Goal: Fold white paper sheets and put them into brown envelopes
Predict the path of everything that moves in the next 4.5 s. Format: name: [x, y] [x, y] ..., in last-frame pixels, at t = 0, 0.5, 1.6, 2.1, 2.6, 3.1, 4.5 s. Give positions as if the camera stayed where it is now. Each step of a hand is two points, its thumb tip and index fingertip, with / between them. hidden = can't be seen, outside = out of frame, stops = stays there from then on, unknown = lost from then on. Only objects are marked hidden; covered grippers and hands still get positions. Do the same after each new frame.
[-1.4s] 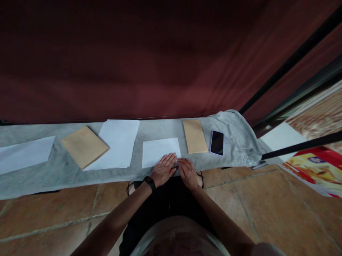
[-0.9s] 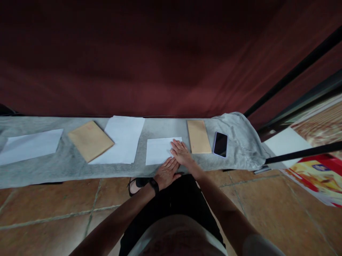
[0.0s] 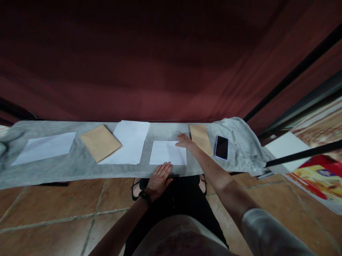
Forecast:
white paper sheet: [168, 153] [174, 145] [172, 152] [172, 152] [173, 154] [172, 151] [173, 150]
left hand: [171, 179]/[173, 167] [163, 170]/[162, 157] [180, 147]/[181, 141] [165, 171]/[167, 160] [161, 166]/[165, 163] [162, 159]/[161, 162] [162, 154]/[163, 149]
right hand: [177, 146]/[176, 142] [183, 153]/[181, 154] [184, 159]/[184, 154] [185, 159]/[181, 158] [184, 163]/[183, 163] [185, 160]/[184, 159] [174, 158]/[174, 151]

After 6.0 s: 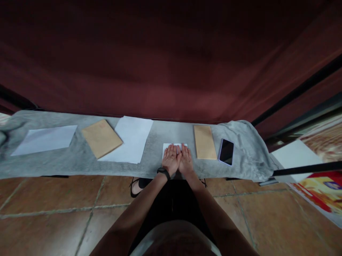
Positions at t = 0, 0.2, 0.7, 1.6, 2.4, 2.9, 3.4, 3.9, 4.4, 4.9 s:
left hand: [179, 155]/[176, 147] [179, 155]/[173, 146] [176, 155]/[170, 146] [171, 157]/[166, 147] [167, 160]/[172, 158] [167, 154]/[166, 151] [168, 159]/[166, 150] [173, 163]/[170, 152] [182, 166]/[182, 154] [185, 168]/[185, 154]
right hand: [179, 156]/[178, 147] [177, 156]/[178, 147] [178, 156]/[179, 147] [179, 154]/[185, 146] [183, 161]/[181, 155] [187, 149]/[186, 149] [176, 158]/[176, 150] [179, 160]/[182, 151] [182, 164]/[184, 154] [183, 166]/[184, 156]

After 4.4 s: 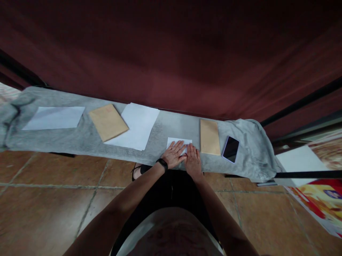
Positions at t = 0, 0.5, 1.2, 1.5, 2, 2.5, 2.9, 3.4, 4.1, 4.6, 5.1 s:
left hand: [185, 157]/[186, 146] [188, 159]/[189, 147] [189, 152]/[188, 141] [177, 150]/[176, 140] [174, 151]/[173, 140] [172, 160]/[174, 149] [172, 167]/[176, 155] [173, 165]/[175, 154] [175, 144]/[177, 138] [175, 143]/[175, 145] [176, 145]/[175, 143]
right hand: [185, 155]/[187, 146] [186, 158]/[188, 148] [185, 158]/[188, 149] [186, 157]/[189, 148] [179, 150]/[183, 141] [181, 151]/[186, 142] [181, 152]/[186, 143] [183, 153]/[187, 144] [183, 155]/[188, 146] [179, 164]/[186, 149] [196, 152]/[191, 149]

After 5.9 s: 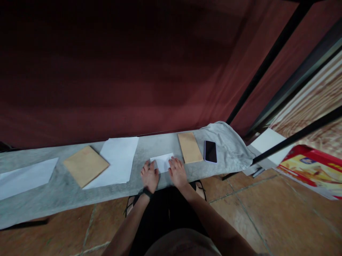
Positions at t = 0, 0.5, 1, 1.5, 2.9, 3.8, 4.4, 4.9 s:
left hand: [157, 169]/[156, 161] [174, 169]/[174, 160] [169, 180]/[172, 171] [174, 170]/[176, 162] [159, 173]/[153, 164] unknown
right hand: [171, 169]/[170, 161] [170, 179]/[171, 169] [166, 167]/[164, 161] [175, 178]/[173, 169] [169, 169]/[171, 160] [161, 169]/[159, 164] [169, 170]/[167, 164] [164, 167]/[163, 160]

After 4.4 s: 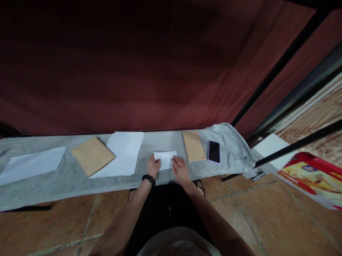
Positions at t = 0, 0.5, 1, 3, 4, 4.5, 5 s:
brown envelope: [93, 156] [93, 156] [93, 156] hidden [131, 154] stops
left hand: [159, 159]/[159, 154] [159, 160]/[159, 153] [167, 166]/[167, 158] unknown
right hand: [173, 166]/[171, 160] [168, 163]/[167, 157] [169, 165]/[168, 156] [165, 166]/[169, 155] [168, 164]/[170, 156] [172, 152]/[172, 153] [169, 155]/[169, 153]

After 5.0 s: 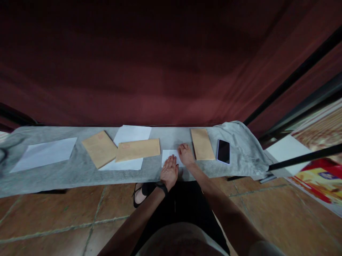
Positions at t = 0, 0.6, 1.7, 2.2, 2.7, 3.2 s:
brown envelope: [138, 149] [138, 149] [138, 150] [137, 149] [135, 149] [147, 154]
left hand: [177, 166]/[176, 156] [174, 166]/[171, 155] [152, 158]/[145, 147] [151, 158]/[144, 147] [151, 157]/[143, 146] [153, 165]/[147, 151]
right hand: [177, 151]/[176, 149] [179, 163]/[180, 154] [175, 158]/[174, 151] [155, 148]/[154, 148] unknown

